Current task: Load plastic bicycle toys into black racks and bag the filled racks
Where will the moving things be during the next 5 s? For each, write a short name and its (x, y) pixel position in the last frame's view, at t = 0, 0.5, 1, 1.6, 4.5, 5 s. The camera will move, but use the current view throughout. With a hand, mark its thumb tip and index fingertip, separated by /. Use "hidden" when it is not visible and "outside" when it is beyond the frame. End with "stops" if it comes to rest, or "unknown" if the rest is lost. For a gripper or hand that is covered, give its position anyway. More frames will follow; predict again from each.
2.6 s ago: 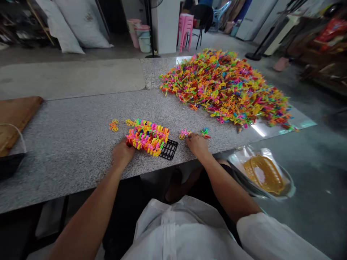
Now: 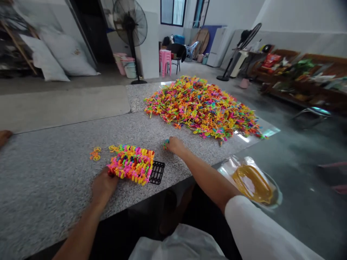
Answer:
orange and purple toy bicycle bundle: hidden (173, 121) (169, 146) (165, 148) hidden hidden
yellow and green toy bicycle bundle: hidden hidden hidden hidden (196, 131) (181, 143)
right hand: (165, 145)/(167, 144) (172, 125)/(172, 124) (174, 138)/(171, 137) (165, 155)/(167, 155) (190, 137)/(192, 135) (187, 141)/(187, 142)

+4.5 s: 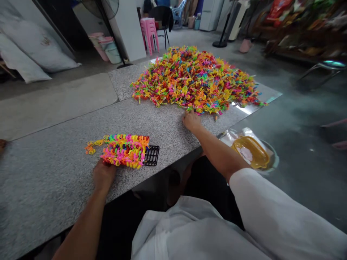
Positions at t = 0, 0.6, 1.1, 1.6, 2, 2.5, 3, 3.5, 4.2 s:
yellow and green toy bicycle bundle: (189, 110) (175, 125) (173, 125) (177, 129) (168, 136) (161, 149) (158, 155) (153, 156) hidden
right hand: (184, 117)/(186, 115) (180, 122)/(181, 123) (175, 121)/(172, 120) (180, 125)/(176, 125) (167, 145)/(170, 148) (155, 156)/(157, 159) (155, 161)/(155, 163) (153, 164)/(153, 163) unknown

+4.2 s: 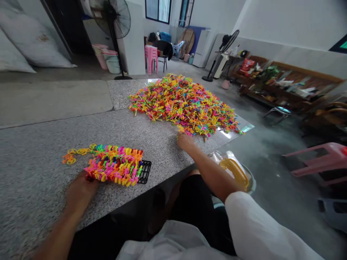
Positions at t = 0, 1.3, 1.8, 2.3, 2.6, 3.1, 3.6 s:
yellow toy bicycle bundle: hidden hidden (148, 150) (148, 150) (145, 149) (155, 156) (156, 177)

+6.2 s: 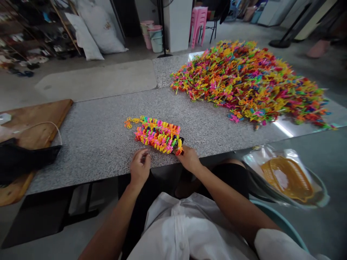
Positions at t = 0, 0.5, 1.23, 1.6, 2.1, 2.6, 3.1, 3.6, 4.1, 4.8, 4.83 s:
blue, orange and green toy bicycle bundle: hidden hidden hidden hidden (199, 119) (192, 122) (193, 125) (188, 128) (190, 127) stops
left hand: (148, 156)/(148, 151) (141, 148)/(141, 144) (138, 140)/(136, 136) (139, 140)/(138, 139) stops
right hand: (176, 152)/(175, 152) (174, 152)/(175, 152) (186, 138)/(184, 141) (220, 107)/(222, 101) (204, 121)/(205, 117) (193, 127)/(190, 124) (199, 126)/(196, 122) (198, 129)/(196, 126) (186, 132)/(192, 131) (187, 134)/(188, 138) (186, 134)/(187, 138)

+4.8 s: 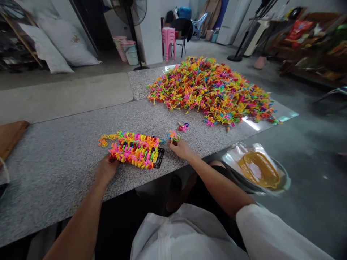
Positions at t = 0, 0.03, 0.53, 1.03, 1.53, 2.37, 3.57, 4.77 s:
blue, orange and green toy bicycle bundle: (172, 137) (173, 137) (162, 145) (160, 145) hidden hidden hidden hidden
pink and purple toy bicycle bundle: (183, 127) (183, 127) (183, 127) (183, 127) (183, 129) (162, 151) (158, 161) (155, 159)
right hand: (168, 144)/(170, 148) (167, 145)/(169, 148) (161, 150)/(160, 152) (162, 152)/(160, 151) (186, 126)/(183, 126) (167, 155)/(171, 156) (163, 160)/(164, 161) (161, 161)/(161, 158)

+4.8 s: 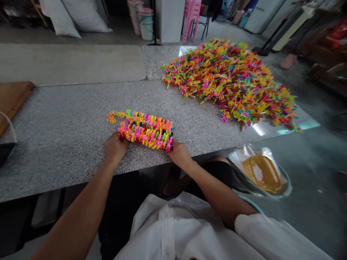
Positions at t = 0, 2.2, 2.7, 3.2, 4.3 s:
yellow and multicolor toy bicycle bundle: hidden (201, 122) (189, 124) (172, 131) hidden
right hand: (168, 147)/(168, 145) (204, 128)/(202, 129) (185, 130)/(185, 131) (170, 136)/(169, 137) (226, 168)/(219, 167)

